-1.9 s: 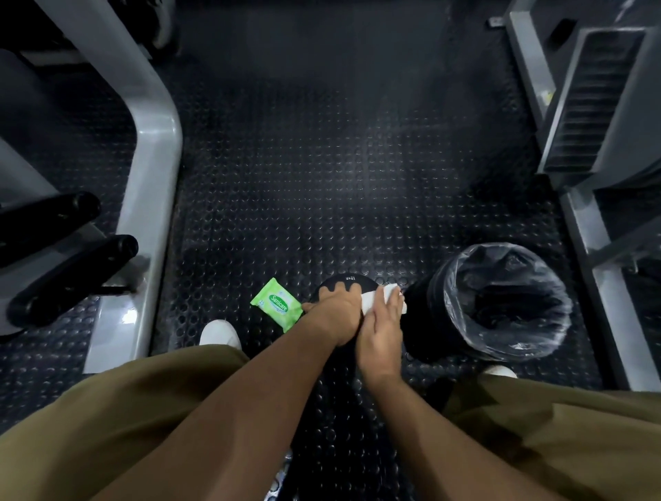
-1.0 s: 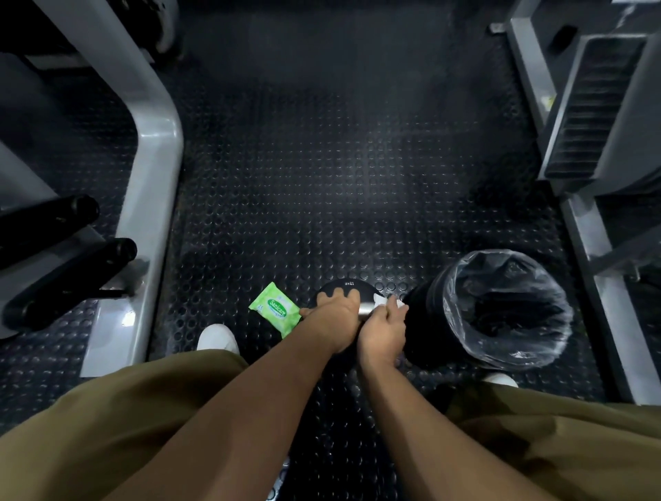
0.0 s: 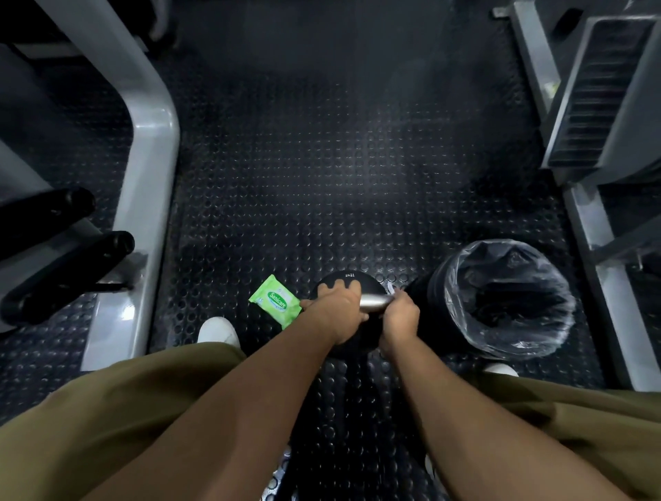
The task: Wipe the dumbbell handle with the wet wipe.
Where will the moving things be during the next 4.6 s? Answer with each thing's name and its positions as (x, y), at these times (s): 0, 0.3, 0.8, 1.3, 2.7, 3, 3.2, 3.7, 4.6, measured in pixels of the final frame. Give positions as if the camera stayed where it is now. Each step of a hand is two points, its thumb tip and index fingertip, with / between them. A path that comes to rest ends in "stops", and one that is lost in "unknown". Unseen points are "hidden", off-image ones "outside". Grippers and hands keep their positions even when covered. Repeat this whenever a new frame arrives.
left hand: (366, 314)/(352, 298) (365, 313)/(351, 298) (365, 314)/(352, 298) (350, 320)/(351, 300) (347, 317)/(350, 300) (361, 315)/(352, 299) stops
right hand: (397, 290)/(382, 297) (393, 289)/(380, 295) (395, 292)/(379, 297) (387, 299)/(383, 304) (386, 294)/(382, 297) (393, 291)/(386, 291) stops

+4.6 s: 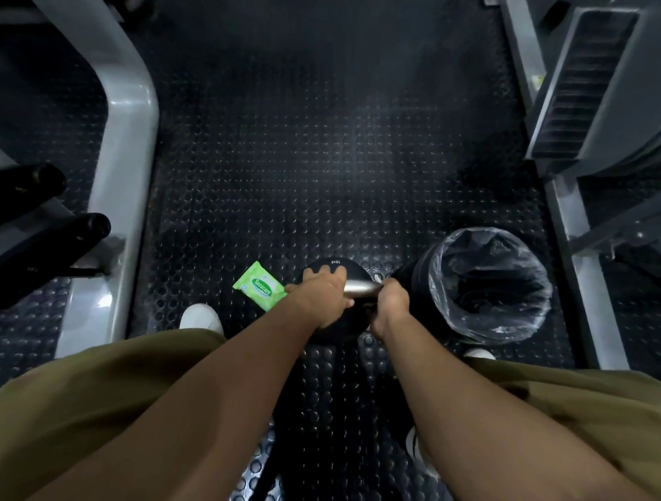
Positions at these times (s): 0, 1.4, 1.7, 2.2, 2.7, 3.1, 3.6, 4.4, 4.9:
right hand: (382, 277)/(368, 283) (377, 274)/(370, 282) (356, 267)/(358, 281) (347, 272)/(351, 288) (351, 268)/(354, 281) (348, 273)/(348, 287) (355, 258)/(362, 275) (334, 256)/(343, 281) (335, 259)/(357, 279)

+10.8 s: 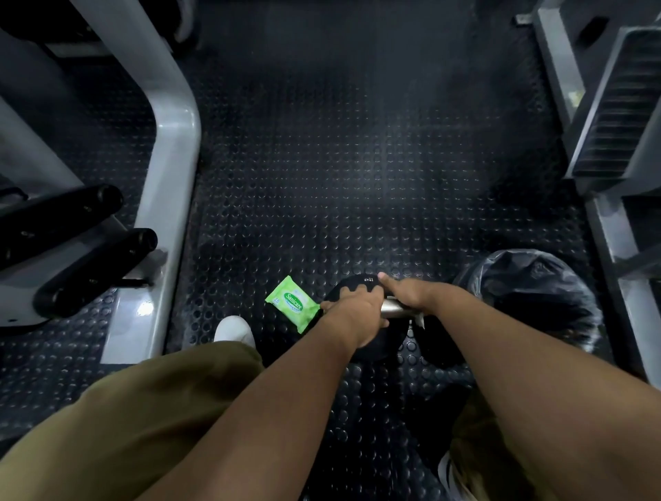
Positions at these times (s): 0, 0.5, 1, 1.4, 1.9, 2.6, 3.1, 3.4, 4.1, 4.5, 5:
white wet wipe: (418, 319) (423, 315) (423, 315) (419, 315) (419, 321) (425, 319) (413, 305) (416, 316) (405, 319) (408, 319) (403, 321)
right hand: (377, 273)/(390, 290) (360, 271)/(377, 293) (363, 268)/(375, 289) (372, 272)/(388, 293) (377, 273)/(388, 292) (374, 272)/(392, 293) (410, 295)/(400, 300) (428, 282)/(403, 295) (431, 287)/(405, 294) (433, 292)/(406, 302) (436, 286)/(403, 291)

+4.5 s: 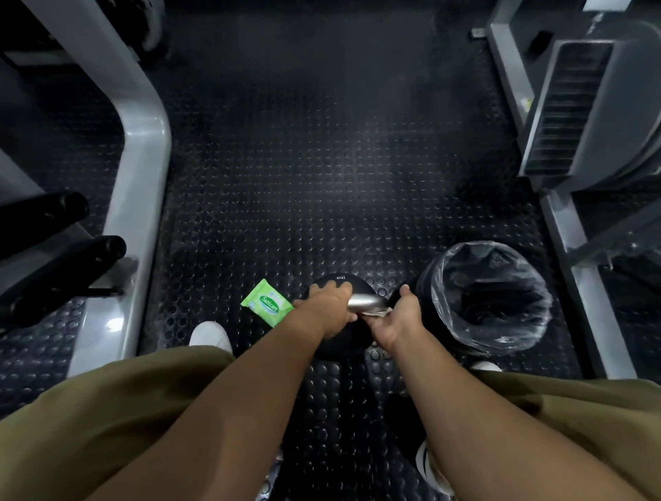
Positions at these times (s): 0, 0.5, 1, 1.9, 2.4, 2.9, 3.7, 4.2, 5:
white wet wipe: (378, 312) (373, 314) hidden hidden (362, 315) (360, 318) hidden hidden hidden
left hand: (355, 315)/(344, 297) (349, 316)/(346, 300) (345, 316)/(346, 300) (342, 317)/(345, 301) (342, 317)/(345, 302) (342, 316)/(345, 301) (340, 317)/(346, 303) (336, 317)/(346, 303) (335, 317)/(346, 303)
right hand: (400, 284)/(376, 297) (402, 279)/(372, 286) (397, 273)/(370, 288) (404, 273)/(373, 285) (403, 269)/(369, 287) (394, 269)/(369, 293) (389, 273)/(370, 292) (394, 274)/(371, 291) (387, 273)/(362, 293)

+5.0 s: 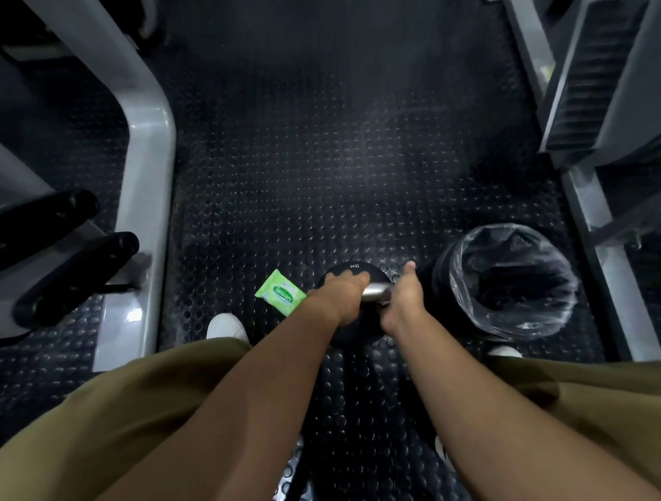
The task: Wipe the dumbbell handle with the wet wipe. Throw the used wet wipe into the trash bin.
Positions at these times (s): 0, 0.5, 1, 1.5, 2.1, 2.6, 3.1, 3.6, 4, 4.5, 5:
white wet wipe: hidden (408, 294) (408, 293) (414, 287) (397, 295) (382, 302) (393, 302) (406, 294) (420, 294) (429, 236) (398, 267)
left hand: (351, 306)/(362, 292) (350, 306)/(361, 293) (350, 305)/(361, 293) (346, 306)/(361, 292) (346, 306)/(360, 293) (345, 306)/(359, 292) (350, 305)/(359, 291) (381, 289)/(366, 286) (406, 293)/(400, 285) (425, 265)/(423, 238) (391, 260)/(394, 270)
right hand: (404, 260)/(377, 281) (399, 264)/(375, 286) (399, 261)/(378, 283) (411, 261)/(390, 284) (411, 265)/(390, 283) (412, 265)/(385, 279) (401, 298)/(393, 297) (405, 280)/(395, 285) (422, 307)/(422, 284) (462, 246)/(446, 229) (434, 263)/(416, 249)

